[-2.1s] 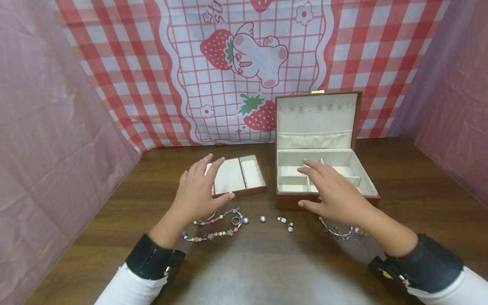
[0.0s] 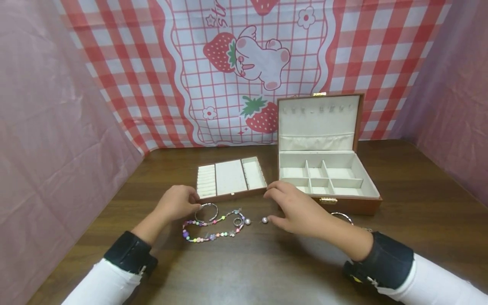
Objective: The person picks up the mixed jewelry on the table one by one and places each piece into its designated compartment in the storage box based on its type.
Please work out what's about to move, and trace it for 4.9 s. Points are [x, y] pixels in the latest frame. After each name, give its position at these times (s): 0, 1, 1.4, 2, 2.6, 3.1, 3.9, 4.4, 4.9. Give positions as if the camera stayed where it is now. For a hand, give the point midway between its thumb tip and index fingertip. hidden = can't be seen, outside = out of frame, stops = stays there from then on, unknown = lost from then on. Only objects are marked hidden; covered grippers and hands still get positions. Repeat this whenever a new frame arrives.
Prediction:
thin silver bangle: [206, 213] [207, 213] [209, 211] [226, 198] [262, 177] [277, 174] [282, 168] stops
left hand: [204, 204] [203, 209] [203, 206] [221, 192] [254, 172] [267, 167] [277, 164] stops
right hand: [271, 206] [267, 208] [267, 209] [270, 203] [285, 174] [289, 166] [296, 164] [297, 161] [298, 159]

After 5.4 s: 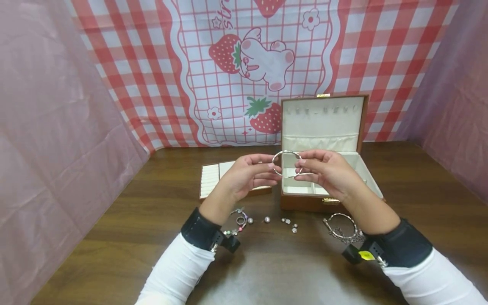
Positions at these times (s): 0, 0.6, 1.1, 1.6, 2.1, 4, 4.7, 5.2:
thin silver bangle: [287, 164] [313, 151] [338, 147] [349, 154] [350, 157] [349, 176] stops
left hand: [279, 163] [282, 170] [290, 176] stops
right hand: [303, 158] [328, 147] [349, 143] [356, 146] [358, 149] unknown

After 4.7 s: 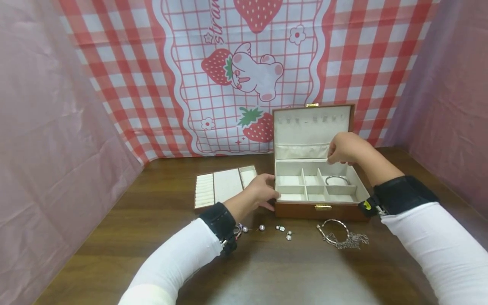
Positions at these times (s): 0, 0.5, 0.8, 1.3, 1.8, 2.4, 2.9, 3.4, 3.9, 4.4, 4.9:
colorful beaded necklace: [239, 230] [239, 230] [239, 230] [239, 230] [239, 230] [239, 230] [239, 230] [239, 230] [211, 236] [212, 241] [217, 231]
left hand: [282, 186] [282, 185] [281, 186] [263, 187] [238, 196] [224, 200] [223, 208] [201, 225] [201, 230] [201, 227] [212, 208]
right hand: [332, 162] [328, 171] [323, 175] [309, 186] [296, 193] [280, 197] [277, 201] [277, 202] stops

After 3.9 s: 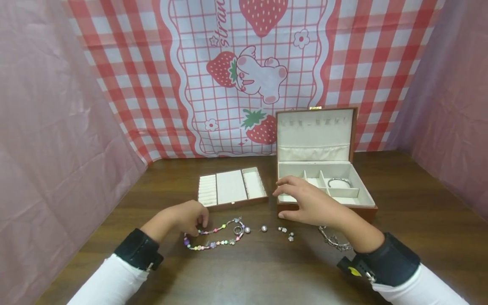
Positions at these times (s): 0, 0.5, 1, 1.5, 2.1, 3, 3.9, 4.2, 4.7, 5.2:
colorful beaded necklace: [214, 236] [212, 244] [218, 233] [226, 208] [244, 174] [270, 170] [307, 144] [306, 139] [304, 132] [297, 140]
left hand: [204, 229] [204, 227] [215, 208] [227, 177] [241, 143] [246, 158] [274, 176] [283, 181] [285, 187] [285, 189]
right hand: [281, 204] [281, 206] [281, 206] [282, 200] [270, 180] [286, 153] [298, 118] [298, 115] [299, 109] [294, 116]

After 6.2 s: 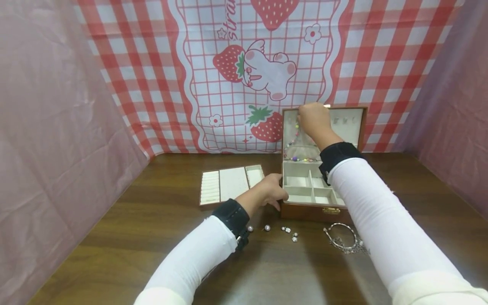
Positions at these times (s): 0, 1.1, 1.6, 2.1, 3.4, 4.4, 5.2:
colorful beaded necklace: [300, 144] [302, 147] [295, 145] [291, 144] [300, 139] [304, 130] [300, 133]
left hand: [290, 188] [292, 190] [291, 189] [292, 190] [295, 153] [314, 146] [307, 154]
right hand: [306, 117] [323, 153] [300, 156] [293, 159] [312, 143] [315, 126] [313, 139]

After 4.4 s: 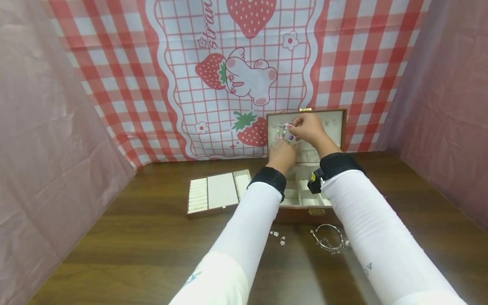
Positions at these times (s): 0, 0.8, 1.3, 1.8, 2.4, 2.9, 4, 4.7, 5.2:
left hand: [298, 148] [292, 156] [290, 159] [290, 160] [290, 158] [283, 158] [238, 201] [237, 217] [235, 231]
right hand: [297, 128] [297, 142] [295, 154] [296, 153] [299, 148] [296, 160] [288, 206] [283, 213] [282, 213]

